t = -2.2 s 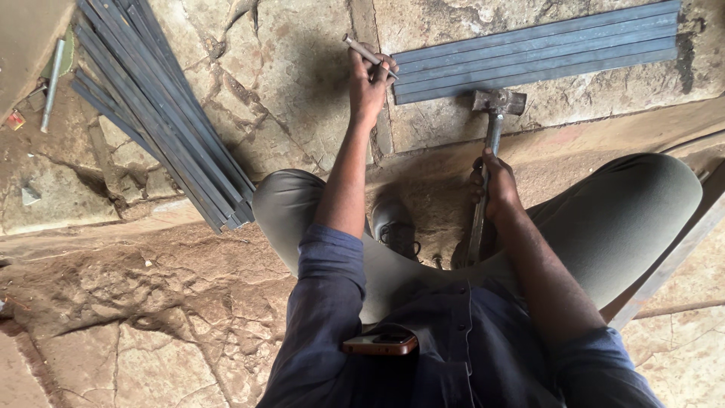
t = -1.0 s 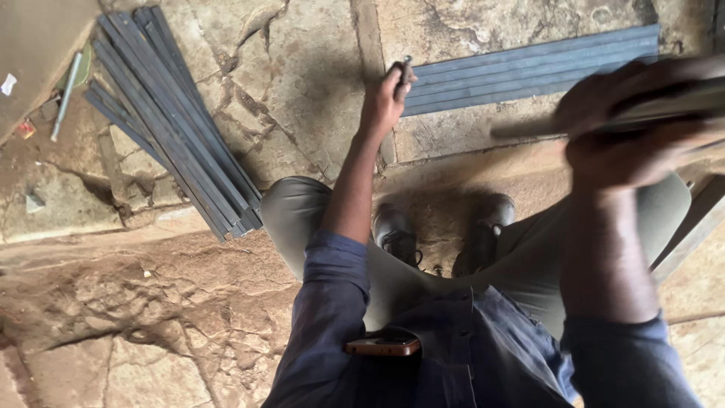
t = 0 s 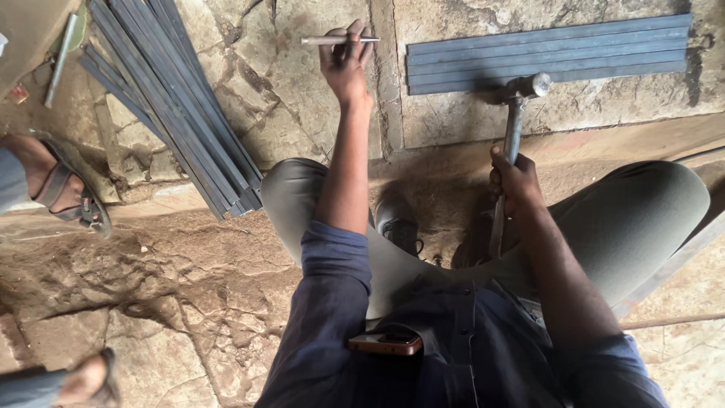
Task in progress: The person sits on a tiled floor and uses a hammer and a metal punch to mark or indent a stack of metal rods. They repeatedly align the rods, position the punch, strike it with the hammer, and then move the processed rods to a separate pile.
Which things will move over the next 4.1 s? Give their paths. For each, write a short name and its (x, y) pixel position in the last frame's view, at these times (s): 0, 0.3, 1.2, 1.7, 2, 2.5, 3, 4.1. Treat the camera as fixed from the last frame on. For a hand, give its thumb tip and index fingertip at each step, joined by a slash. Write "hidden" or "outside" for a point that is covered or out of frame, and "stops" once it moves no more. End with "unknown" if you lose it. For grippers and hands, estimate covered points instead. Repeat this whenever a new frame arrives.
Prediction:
metal-handled hammer: (512, 138) (504, 138) (501, 140) (500, 142) (604, 128) (483, 91) (509, 139) (508, 139)
pointed metal punch: (339, 40) (370, 42) (380, 52) (388, 52) (410, 62) (412, 65) (374, 52) (385, 57)
left hand: (353, 33)/(349, 30) (383, 44)/(378, 34) (391, 58)/(383, 44) (401, 62)/(398, 47) (412, 62)/(416, 54) (417, 67)/(423, 54) (386, 53)/(382, 48) (397, 65)/(393, 53)
right hand: (494, 149)/(497, 165) (482, 151)/(489, 164) (482, 151)/(483, 165) (485, 155)/(484, 168) (567, 161)/(545, 147) (469, 123)/(481, 132) (496, 149)/(492, 167) (501, 143)/(489, 163)

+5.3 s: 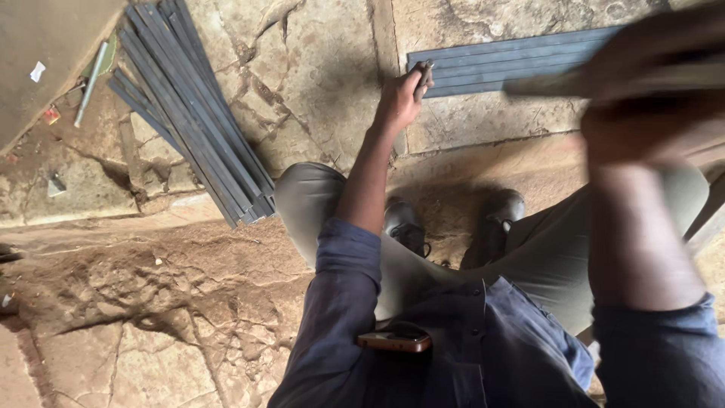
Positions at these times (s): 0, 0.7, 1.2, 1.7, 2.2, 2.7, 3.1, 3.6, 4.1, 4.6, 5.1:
metal-handled hammer: (680, 79) (489, 168) (491, 168) (503, 158) (526, 167) (559, 169) (534, 169) (542, 179) (549, 176) (573, 173) (568, 181)
pointed metal punch: (424, 78) (319, 44) (253, 162) hidden hidden hidden (375, 78) (505, 88) (561, 71) (561, 68) (507, 49)
set of five flat blue-grey metal bars: (538, 61) (538, 61) (538, 61) (538, 61) (538, 61) (538, 61) (538, 61) (538, 61) (539, 54) (538, 64) (497, 46)
left hand: (421, 83)/(426, 76) (329, 36)/(336, 32) (265, 156)/(271, 163) (349, 225)/(348, 233) (381, 204)/(377, 210) (325, 144)/(319, 146) (392, 76)/(388, 76) (513, 99)/(501, 79) (568, 98)/(561, 36) (561, 90)/(564, 48) (515, 73)/(515, 30)
right hand: (535, 104)/(526, 110) (483, 172)/(477, 190) (490, 170)/(475, 183) (505, 167)/(494, 171) (550, 190)/(536, 177) (585, 196)/(558, 189) (523, 217)/(499, 203) (532, 226)/(530, 200) (531, 229)/(529, 213) (545, 228)/(547, 212) (540, 234)/(546, 215)

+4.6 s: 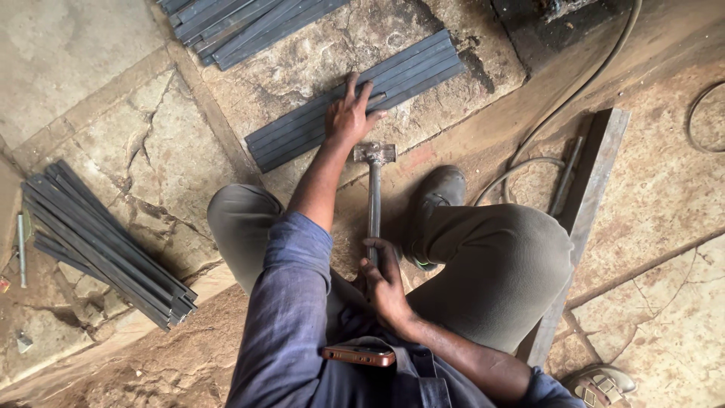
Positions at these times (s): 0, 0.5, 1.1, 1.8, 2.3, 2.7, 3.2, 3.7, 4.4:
metal-handled hammer: (374, 202) (368, 212) (364, 211) (359, 208) (349, 203) (341, 204) (343, 214) stops
pointed metal punch: (372, 99) (315, 105) (321, 112) (316, 119) (313, 101) (319, 51) (322, 62) stops
set of five flat blue-grey metal bars: (356, 101) (305, 104) (307, 109) (299, 117) (293, 112) (274, 122) stops
left hand: (381, 116)/(365, 82) (333, 119)/(314, 87) (334, 125)/(316, 95) (328, 128)/(300, 82) (326, 104)/(305, 88) (318, 50)/(313, 46) (329, 62)/(324, 56) stops
right hand: (363, 261)/(365, 244) (359, 268)/(363, 248) (356, 265)/(359, 244) (350, 263)/(355, 239) (339, 256)/(358, 224) (342, 215)/(347, 199) (333, 205)/(341, 198) (332, 209)/(338, 202) (332, 211)/(338, 203)

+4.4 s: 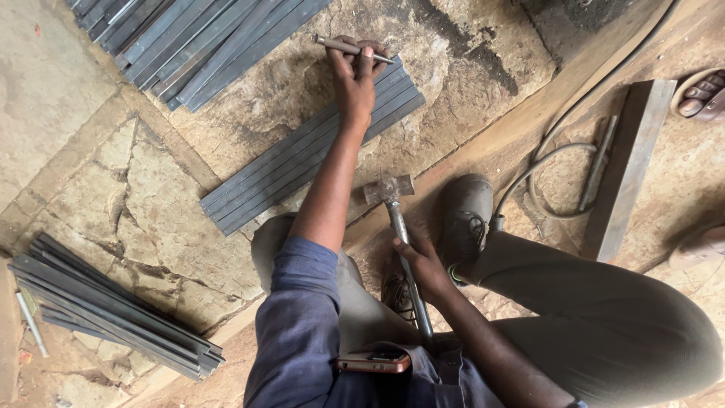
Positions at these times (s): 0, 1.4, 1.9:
metal-handled hammer: (403, 244) (478, 66) (456, 207)
pointed metal punch: (355, 50) (418, 33) (331, 39)
left hand: (366, 51)/(356, 41) (415, 41)/(415, 23) (340, 38)/(330, 26)
right hand: (395, 242)/(396, 223) (470, 106)/(484, 104) (439, 208)/(441, 216)

